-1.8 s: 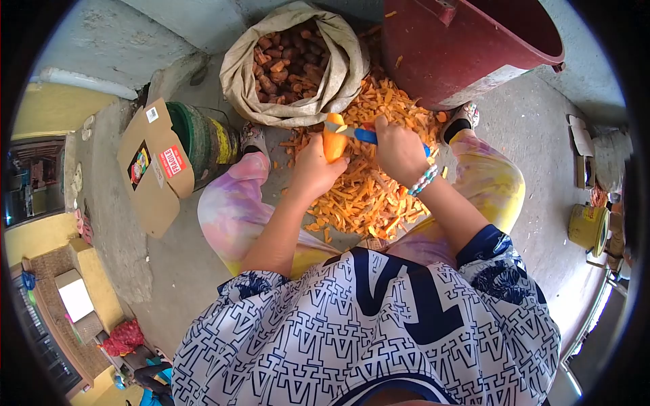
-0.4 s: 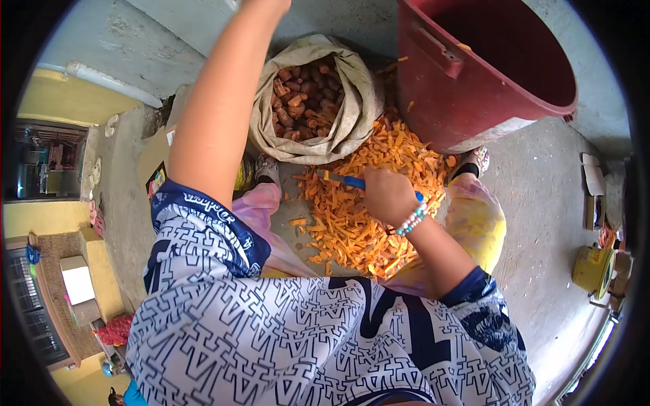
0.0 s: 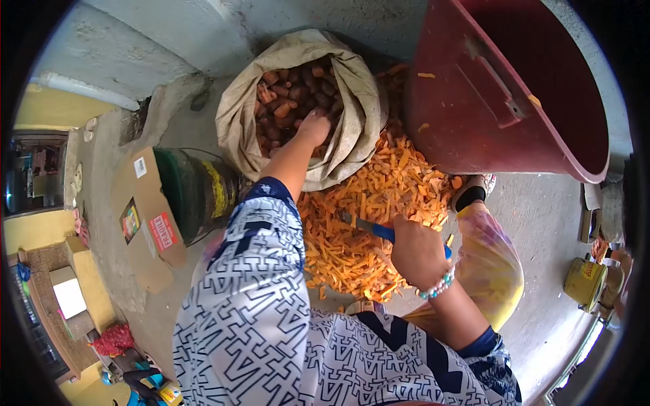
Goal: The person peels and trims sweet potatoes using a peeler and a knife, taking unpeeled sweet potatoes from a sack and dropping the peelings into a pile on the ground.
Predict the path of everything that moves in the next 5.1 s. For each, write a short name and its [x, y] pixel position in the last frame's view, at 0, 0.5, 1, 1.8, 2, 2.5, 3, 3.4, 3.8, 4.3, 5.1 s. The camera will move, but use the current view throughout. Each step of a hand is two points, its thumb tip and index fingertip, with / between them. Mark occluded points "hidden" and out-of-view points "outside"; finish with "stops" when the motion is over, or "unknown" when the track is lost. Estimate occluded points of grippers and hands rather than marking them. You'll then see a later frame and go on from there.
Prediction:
blue-handled knife: [384, 232] [408, 205] [447, 251] [421, 223] [440, 168] [405, 198] [409, 221] [423, 219] [398, 203] [437, 155] [447, 196]
orange plastic peeler: hidden hidden [381, 251] [366, 229] [397, 160] [348, 216] [352, 230] [361, 219] [347, 220] [390, 151] [388, 191]
short tapered sweet potato: hidden [292, 129] [321, 250] [322, 224] [329, 237] [320, 229] [312, 230] [307, 225] [318, 228] [336, 239] [321, 244]
left hand: [318, 133]/[327, 125] [299, 136]/[293, 137] [295, 231]/[330, 224] [300, 210]/[318, 200] [304, 223]/[326, 215] [292, 217]/[316, 205] [289, 217]/[315, 207] [283, 213]/[313, 203] [296, 216]/[323, 199] [308, 220]/[337, 212] [297, 229]/[327, 223]
right hand: [403, 240]/[403, 233] [417, 213]/[422, 206] [380, 261]/[402, 230] [370, 232]/[395, 202] [396, 165]/[417, 150] [353, 213]/[374, 175] [352, 234]/[377, 194] [362, 221]/[390, 183] [346, 222]/[364, 172] [388, 160]/[407, 129] [384, 204]/[413, 161]

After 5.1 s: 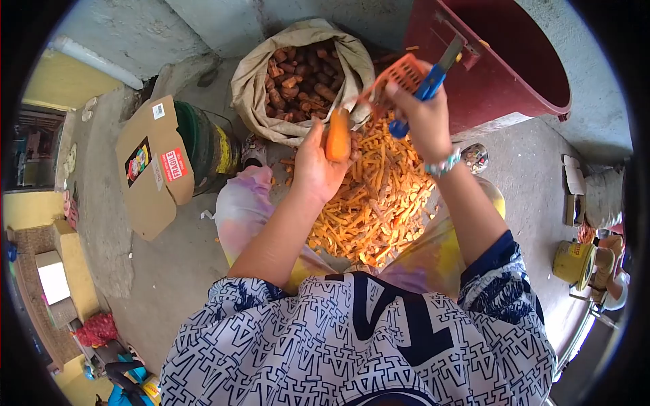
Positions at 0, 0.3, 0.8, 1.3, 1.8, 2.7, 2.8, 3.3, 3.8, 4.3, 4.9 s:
blue-handled knife: [430, 85] [433, 75] [414, 101] [432, 107] [439, 115] [473, 97] [464, 109] [448, 123] [480, 110] [450, 109] [442, 107]
orange plastic peeler: [390, 84] [398, 72] [372, 115] [390, 107] [389, 122] [435, 88] [422, 108] [395, 126] [434, 101] [412, 98] [405, 107]
short tapered sweet potato: [338, 136] [350, 146] [345, 132] [344, 143] [341, 141] [357, 161] [360, 163] [357, 161] [342, 159] [341, 148] [344, 139]
left hand: [320, 121]/[344, 117] [329, 128]/[355, 127] [326, 119]/[353, 114] [323, 124]/[350, 128] [319, 122]/[351, 124] [370, 179]/[368, 157] [378, 180]/[368, 156] [369, 157]/[368, 142] [351, 152]/[340, 151] [354, 152]/[345, 144] [327, 128]/[347, 119]
right hand: [388, 89]/[404, 67] [396, 75]/[409, 61] [377, 108]/[393, 82] [390, 106]/[407, 85] [396, 115]/[413, 91] [447, 81]/[453, 75] [436, 98]/[443, 84] [405, 118]/[420, 97] [447, 93]/[460, 85] [411, 97]/[430, 85] [416, 101]/[424, 88]

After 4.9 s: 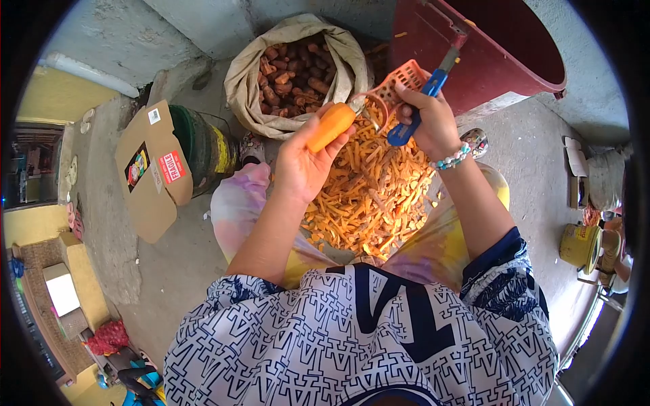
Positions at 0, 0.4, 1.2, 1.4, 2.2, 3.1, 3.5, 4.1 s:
blue-handled knife: [431, 88] [417, 93] [365, 144] [369, 149] [437, 95] [395, 115] [381, 122] [389, 117]
orange plastic peeler: [393, 91] [406, 105] [353, 131] [358, 137] [428, 104] hidden hidden hidden
short tapered sweet potato: [331, 127] [321, 123] [325, 138] [337, 149] [333, 161] hidden hidden hidden
left hand: [313, 117]/[333, 107] [314, 126]/[335, 104] [347, 149]/[335, 135] [355, 163]/[345, 147] [348, 172]/[331, 135] unknown
right hand: [403, 84]/[411, 71] [408, 107]/[405, 83] [378, 141]/[358, 127] [377, 139]/[357, 127] [439, 110]/[433, 87] unknown

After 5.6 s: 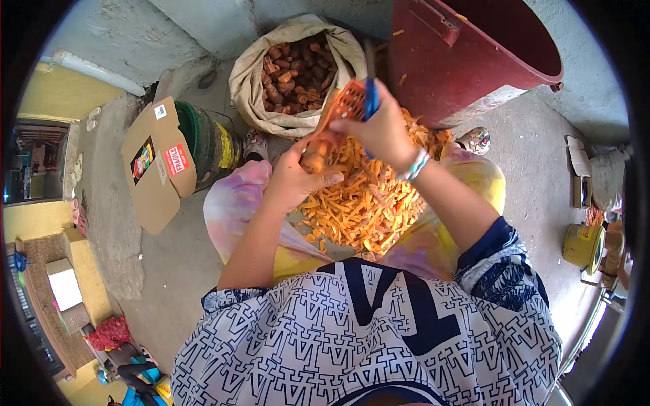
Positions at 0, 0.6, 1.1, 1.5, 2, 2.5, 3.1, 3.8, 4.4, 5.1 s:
blue-handled knife: [371, 98] [384, 101] [428, 70] [405, 86] [391, 97] [421, 81] [445, 66] [428, 76] [388, 110] [449, 82]
orange plastic peeler: [338, 117] [354, 112] [399, 72] [372, 91] [360, 112] [390, 85] [414, 67] [397, 77] [355, 122] [424, 83]
long sweet potato: [320, 147] [329, 154] [317, 135] [321, 133] [339, 156] [332, 150] [327, 144] [335, 147] [330, 160] [337, 153]
left hand: [340, 177]/[325, 137] [333, 182]/[324, 150] [306, 169]/[317, 146] [337, 184]/[329, 157] [347, 190]/[342, 158] [334, 191]/[328, 160] [330, 194]/[323, 164] [337, 193]/[321, 160] [326, 183]/[316, 156] [328, 180]/[312, 158]
right hand: [338, 109]/[358, 84] [349, 121]/[366, 92] [393, 76]/[412, 65] [363, 98]/[382, 74] [358, 114]/[373, 86] [381, 91]/[403, 72] [405, 68]/[425, 59] [386, 83]/[409, 69] [358, 114]/[383, 88] [415, 86]/[435, 79]

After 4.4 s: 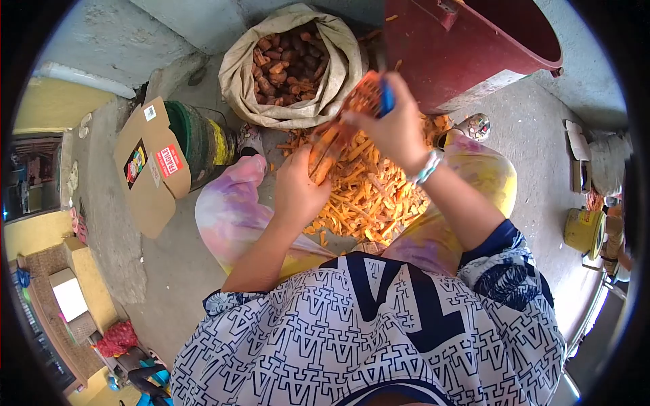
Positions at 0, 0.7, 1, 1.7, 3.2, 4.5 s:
blue-handled knife: [386, 97] [448, 67] [442, 64] [399, 117] [454, 82] [476, 56]
orange plastic peeler: [351, 112] [422, 69] [412, 66] [389, 142] [415, 79] [445, 47]
long sweet potato: [327, 152] [334, 144] [335, 145] [329, 131] [347, 145] [340, 144]
left hand: [324, 176]/[312, 149] [326, 174]/[307, 151] [326, 173]/[305, 147] [320, 174]/[317, 155] [331, 161]/[341, 161] [320, 166]/[334, 159]
right hand: [354, 103]/[380, 75] [412, 71]/[432, 64] [407, 69]/[428, 58] [390, 149]/[378, 110] [407, 88]/[430, 68] [428, 49]/[454, 42]

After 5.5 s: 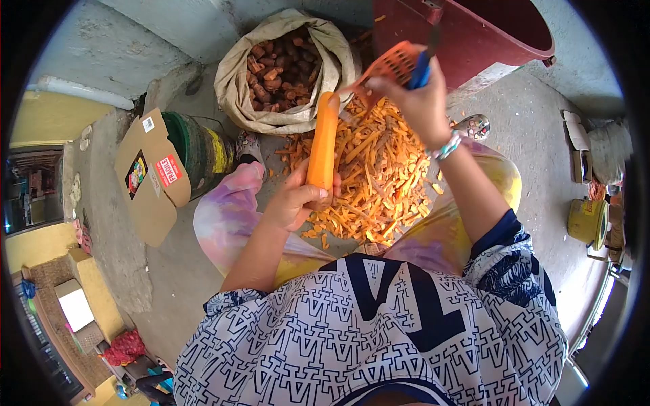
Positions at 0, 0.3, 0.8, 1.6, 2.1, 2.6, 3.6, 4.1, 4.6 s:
blue-handled knife: [420, 69] [470, 46] [385, 131] [431, 76] [427, 67] [380, 88] [432, 58] [382, 85] [440, 49]
orange plastic peeler: [382, 73] [435, 39] [365, 124] [397, 71] [388, 65] [354, 94] [396, 62] [351, 100] [411, 52]
long sweet potato: [323, 150] [328, 153] [291, 144] [330, 153] [317, 152] [331, 162] [330, 164] [332, 161] [330, 158]
left hand: [324, 190]/[334, 162] [324, 175]/[336, 165] [296, 147]/[290, 130] [332, 177]/[322, 140] [336, 165]/[323, 143] [345, 179]/[340, 150] [335, 179]/[335, 164] [346, 181]/[340, 164] [340, 179]/[336, 161]
right hand: [373, 81]/[394, 57] [424, 39]/[446, 31] [365, 118]/[364, 124] [397, 71]/[399, 61] [380, 73]/[401, 53] [362, 83]/[380, 58] [395, 61]/[414, 46] [354, 101]/[364, 72] [394, 60]/[410, 39]

